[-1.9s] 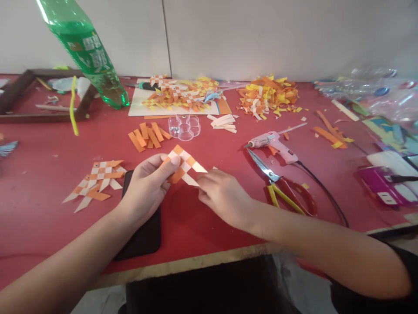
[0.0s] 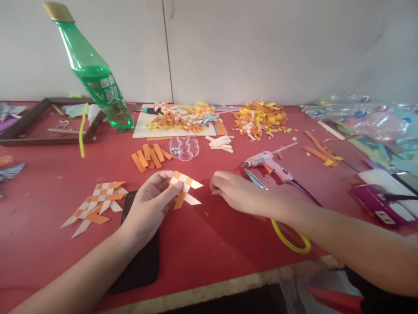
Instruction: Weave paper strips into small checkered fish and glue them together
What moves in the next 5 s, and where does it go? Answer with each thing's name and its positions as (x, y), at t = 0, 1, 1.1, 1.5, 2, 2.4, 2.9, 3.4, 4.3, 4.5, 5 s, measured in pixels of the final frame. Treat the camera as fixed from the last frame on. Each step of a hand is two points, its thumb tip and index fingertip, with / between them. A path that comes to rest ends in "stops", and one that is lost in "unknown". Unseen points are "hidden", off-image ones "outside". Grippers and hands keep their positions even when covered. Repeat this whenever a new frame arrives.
orange and white woven paper fish: (183, 188) (203, 207) stops
clear flower-shaped plastic container: (184, 147) (184, 147) (184, 147) (184, 147) (183, 151) (173, 155) (185, 164) (187, 166) (165, 152) (166, 152) (182, 155)
left hand: (184, 182)/(177, 178) (198, 202)/(193, 190) (198, 202)/(195, 191) (202, 208)/(205, 191) (167, 159)/(163, 155) (172, 165)/(169, 159) (189, 181)/(188, 168) (192, 183)/(195, 173) (166, 162)/(166, 156) (167, 162)/(166, 154) (184, 175)/(182, 158)
right hand: (216, 185)/(216, 191) (282, 166)/(284, 165) (281, 172)/(284, 168) (228, 143)/(221, 145) (198, 158)/(194, 165) (197, 167)/(189, 175) (192, 171)/(191, 179) (189, 178)/(196, 185) (200, 174)/(199, 182) (201, 166)/(198, 167) (192, 166)/(187, 169)

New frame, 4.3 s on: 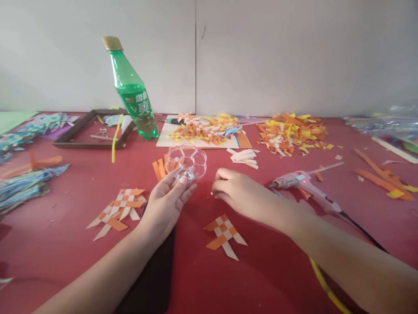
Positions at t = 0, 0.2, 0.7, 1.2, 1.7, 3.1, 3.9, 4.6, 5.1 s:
clear flower-shaped plastic container: (185, 164) (187, 164) (203, 169) (207, 177) (208, 179) (215, 166) (209, 160) stops
pink hot glue gun: (302, 182) (302, 182) (302, 182) (302, 182) (302, 182) (302, 182) (302, 182) (320, 165) (333, 152)
left hand: (186, 175)/(187, 168) (187, 175)/(186, 166) (205, 192)/(203, 172) (213, 205)/(211, 185) (215, 209)/(214, 189) (221, 180)/(218, 170) (212, 165)/(206, 152) (223, 199)/(215, 196) (227, 223)/(221, 224)
right hand: (219, 190)/(219, 199) (223, 183)/(220, 184) (214, 183)/(209, 186) (213, 193)/(219, 204) (214, 199)/(220, 208) (231, 173)/(226, 177) (229, 187)/(220, 194) unknown

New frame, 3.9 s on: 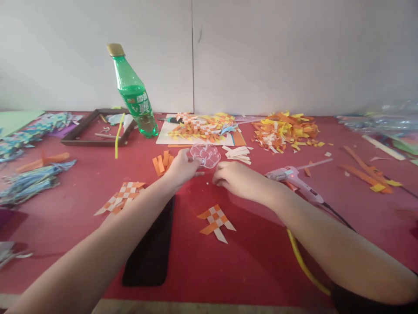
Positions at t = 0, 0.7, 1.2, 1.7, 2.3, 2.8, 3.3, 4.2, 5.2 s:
orange and white woven paper fish: (216, 220) (216, 220) (216, 212) (210, 193) (212, 198) (211, 199) (212, 200) (212, 199) (202, 187)
pink hot glue gun: (292, 176) (307, 160) (319, 148) (277, 197) (265, 215) (265, 215) (267, 215) (264, 214) hidden
left hand: (207, 160)/(202, 149) (216, 191)/(209, 187) (219, 211)/(214, 212) (212, 191)/(208, 189) (212, 190)/(205, 193) (211, 192)/(207, 195) (212, 194)/(207, 196) (212, 197)/(209, 197) (199, 181)/(197, 183)

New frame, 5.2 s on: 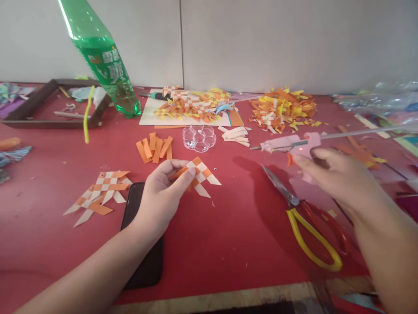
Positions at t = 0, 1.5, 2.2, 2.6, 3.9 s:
orange and white woven paper fish: (198, 174) (213, 192) (214, 194) (215, 190) (216, 190)
small googly eye: (215, 168) (216, 180) (216, 181) (219, 182) (221, 183)
left hand: (195, 167)/(192, 169) (212, 186)/(215, 182) (214, 189)/(218, 185) (214, 191)/(219, 187) (213, 193)/(217, 191)

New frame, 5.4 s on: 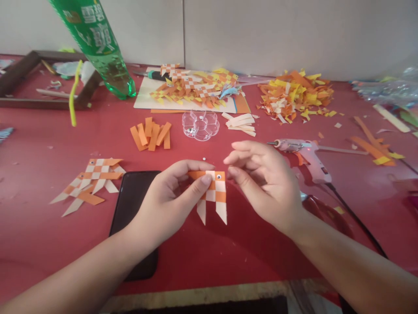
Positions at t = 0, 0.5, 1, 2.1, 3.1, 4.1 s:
orange and white woven paper fish: (213, 188) (211, 190) (218, 177) (212, 178) (208, 174) (207, 176)
pink hot glue gun: (304, 152) (304, 152) (304, 152) (307, 145) (297, 182) (283, 202)
left hand: (213, 176)/(213, 173) (208, 174)/(210, 170) (225, 206)/(216, 178) (214, 173)/(199, 174) (209, 169)/(202, 168) (210, 170)/(202, 172)
right hand: (233, 170)/(230, 159) (231, 181)/(221, 180) (238, 180)/(241, 182) (309, 156)/(307, 156) (267, 181)/(271, 171) (265, 191)/(262, 182)

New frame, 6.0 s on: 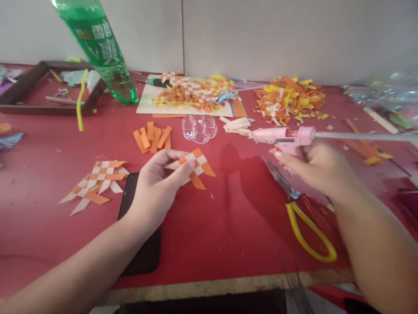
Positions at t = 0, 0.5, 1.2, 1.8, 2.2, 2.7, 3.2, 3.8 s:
orange and white woven paper fish: (195, 165) (193, 164) (192, 166) (196, 167) (208, 179) (214, 177) (216, 185) (217, 185)
small googly eye: hidden hidden hidden hidden (227, 167) (237, 175) (222, 177) hidden
left hand: (196, 160)/(189, 160) (191, 157)/(184, 157) (191, 159)/(186, 158) (194, 161)/(189, 162) (209, 174)/(204, 174) (209, 180)/(211, 178) (220, 184)/(215, 182) (220, 184)/(215, 182)
right hand: (278, 153)/(284, 152) (273, 147)/(271, 149) (206, 160)/(205, 169) (214, 164)/(212, 168) (232, 165)/(230, 163) (239, 177)/(239, 177) (228, 180)/(221, 180) (227, 182)/(222, 176)

